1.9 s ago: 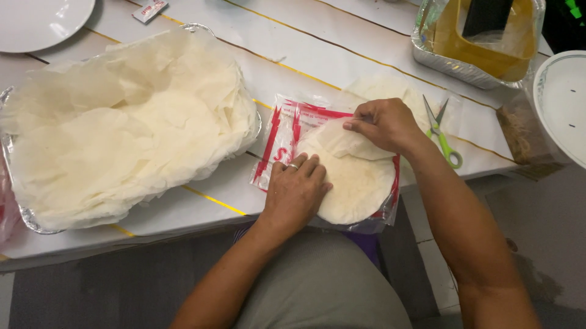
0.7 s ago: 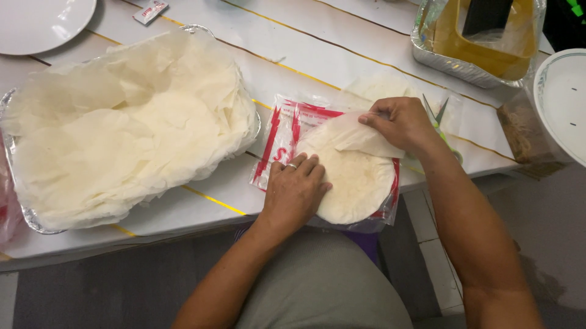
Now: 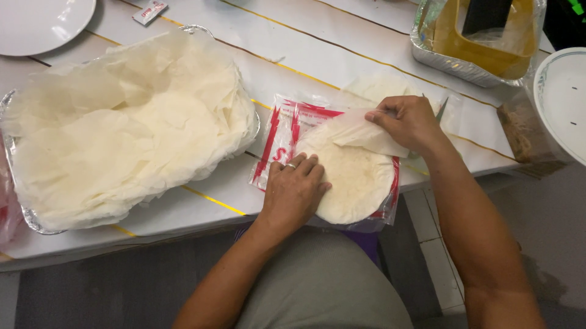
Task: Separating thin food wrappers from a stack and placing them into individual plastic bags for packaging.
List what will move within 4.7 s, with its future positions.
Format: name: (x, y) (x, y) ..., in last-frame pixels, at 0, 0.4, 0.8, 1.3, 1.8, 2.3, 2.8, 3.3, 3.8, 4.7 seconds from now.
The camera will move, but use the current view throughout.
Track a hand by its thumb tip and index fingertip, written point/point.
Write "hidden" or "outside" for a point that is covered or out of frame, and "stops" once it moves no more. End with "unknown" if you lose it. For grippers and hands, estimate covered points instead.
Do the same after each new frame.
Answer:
thin round food wrapper: (361, 133) (362, 131) (368, 125) (370, 120) (352, 126) (352, 139) (342, 111) (347, 104) (330, 80) (306, 82)
left hand: (328, 184)/(323, 170) (328, 184)/(323, 170) (328, 185)/(322, 170) (328, 185)/(323, 171) (330, 167)/(319, 142) (339, 132)/(336, 102) (339, 126)/(330, 86) (350, 85)/(330, 97) (325, 52)/(302, 65) (327, 56)/(311, 68)
right hand: (372, 117)/(376, 118) (375, 115)/(380, 118) (385, 112)/(389, 112) (384, 98)/(390, 101) (329, 109)/(346, 101) (338, 134)/(334, 94) (354, 101)/(357, 87) (375, 95)/(394, 79) (344, 167)/(349, 158) (346, 168)/(352, 150)

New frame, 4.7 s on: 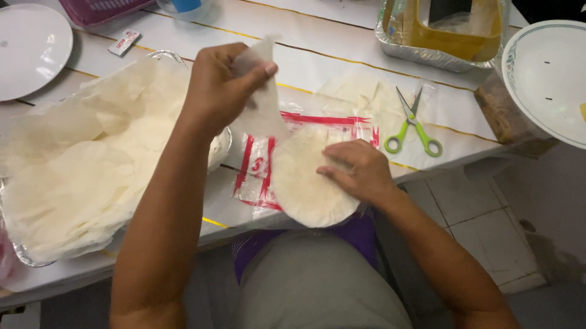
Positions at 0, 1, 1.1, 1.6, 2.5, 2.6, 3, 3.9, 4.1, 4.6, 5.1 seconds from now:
thin round food wrapper: (259, 93) (306, 235) (302, 234) (295, 234) (197, 248) (178, 251) (87, 280) (65, 118) (75, 99) (93, 123) (93, 135)
left hand: (276, 66)/(261, 80) (299, 251)/(294, 241) (292, 249)/(286, 228) (289, 250)/(281, 257) (180, 249)/(184, 246) (160, 277)/(171, 270) (66, 240)/(76, 227) (19, 79)/(22, 88) (11, 51)/(1, 51) (68, 82)/(59, 90) (82, 102)/(29, 92)
right hand: (319, 170)/(324, 152) (301, 160)/(299, 157) (300, 161)/(298, 158) (298, 164)/(297, 160) stops

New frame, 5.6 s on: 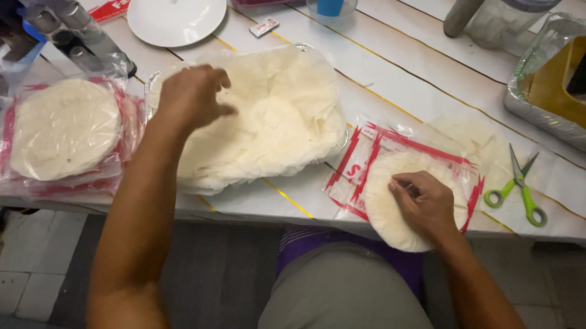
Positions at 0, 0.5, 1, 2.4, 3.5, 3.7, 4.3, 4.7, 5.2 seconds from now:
thin round food wrapper: (224, 102) (219, 96) (216, 91) hidden hidden hidden hidden hidden hidden
left hand: (229, 112)/(225, 88) (239, 134)/(231, 101) (231, 128)/(235, 112) (374, 233)/(378, 226) (377, 231)/(377, 230) (376, 231)/(376, 230) (376, 240)/(370, 238) (386, 235)/(391, 225) (387, 236)/(389, 224)
right hand: (393, 183)/(394, 179) (393, 182)/(395, 178) (392, 181)/(395, 178) (407, 237)/(405, 235) (396, 232)/(396, 223) (400, 232)/(399, 223) (414, 223)/(412, 214) (412, 218)/(410, 213) (409, 223)/(409, 215)

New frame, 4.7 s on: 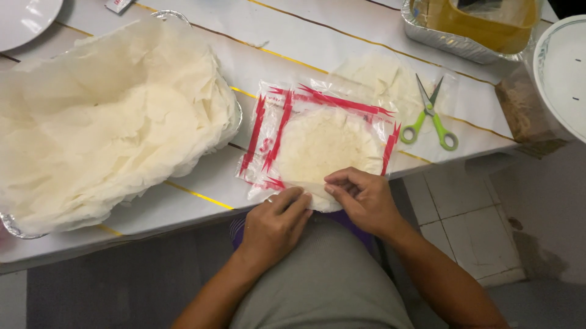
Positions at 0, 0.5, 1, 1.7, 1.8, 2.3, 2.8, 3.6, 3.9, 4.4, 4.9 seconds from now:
thin round food wrapper: (328, 154) (329, 153) (326, 153) (327, 151) (326, 150) (325, 150) (324, 149) (324, 146) (324, 147) (323, 145) (317, 143)
left hand: (309, 209)/(310, 198) (309, 211)/(308, 197) (308, 213)/(307, 196) (304, 210)/(306, 199) (304, 209)/(305, 199) (304, 210)/(305, 200) (299, 211)/(300, 199) (300, 213)/(300, 196) (296, 211)/(298, 193) (298, 213)/(297, 195) (294, 212)/(292, 195)
right hand: (329, 184)/(326, 180) (326, 191)/(326, 182) (317, 199)/(316, 184) (306, 187)/(309, 183) (307, 185)/(310, 182) (311, 177)/(313, 180) (306, 181)/(310, 180) (302, 181)/(305, 177) (307, 179)/(306, 176) (299, 181)/(302, 175) (298, 170)/(305, 176)

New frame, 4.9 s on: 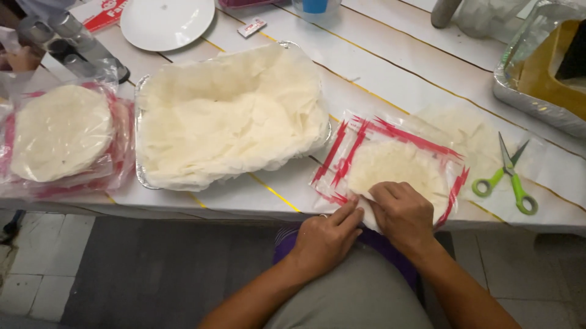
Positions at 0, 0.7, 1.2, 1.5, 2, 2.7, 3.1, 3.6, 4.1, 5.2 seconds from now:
thin round food wrapper: (396, 170) (399, 170) (401, 170) (403, 170) (401, 177) (403, 175) (407, 180) (404, 177) (397, 172) (393, 171)
clear plastic bag with red print: (399, 174) (399, 174) (399, 174) (399, 174) (399, 174) (399, 174) (404, 178) (400, 175) (395, 170) (389, 166)
left hand: (358, 227)/(361, 210) (358, 229)/(364, 211) (360, 228)/(364, 211) (359, 227)/(364, 211) (362, 232)/(365, 211) (377, 216)/(384, 198) (391, 199)/(384, 199) (392, 204)/(393, 200) (400, 209)/(402, 200) (397, 188)/(389, 187)
right hand: (371, 190)/(376, 197) (369, 195)/(375, 193) (372, 190)/(377, 192) (373, 193)/(378, 190) (386, 215)/(390, 207) (391, 211)/(393, 206) (416, 225)/(447, 198) (421, 239)/(441, 229) (405, 229)/(411, 221) (402, 218)/(398, 212)

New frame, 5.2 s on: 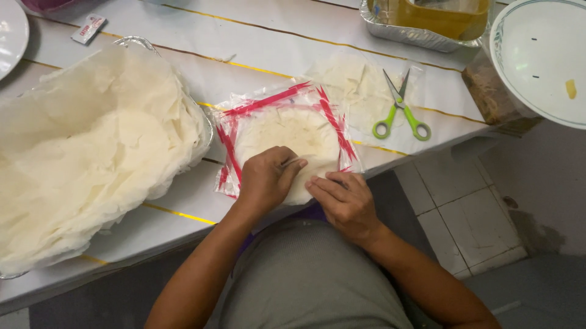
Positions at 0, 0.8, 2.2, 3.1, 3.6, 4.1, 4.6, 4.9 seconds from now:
thin round food wrapper: (293, 146) (293, 138) (301, 136) (307, 145) (306, 143) (316, 147) stops
stack of round food wrappers: (289, 158) (289, 157) (297, 160) (299, 168) stops
clear plastic bag with red print: (287, 143) (288, 141) (293, 146) (292, 147) (291, 146) (299, 150) stops
left hand: (301, 162)/(296, 164) (307, 162)/(303, 159) (310, 163)/(318, 162) (300, 141)/(294, 140) (297, 139)/(292, 141) (306, 165)/(307, 154) (301, 161)/(304, 153) (300, 153)/(300, 145)
right hand: (314, 191)/(308, 187) (311, 195)/(308, 183) (316, 201)/(316, 177) (310, 201)/(313, 177) (310, 201)/(312, 178) (309, 212)/(311, 182) (300, 215)/(300, 180) (299, 214)/(300, 181)

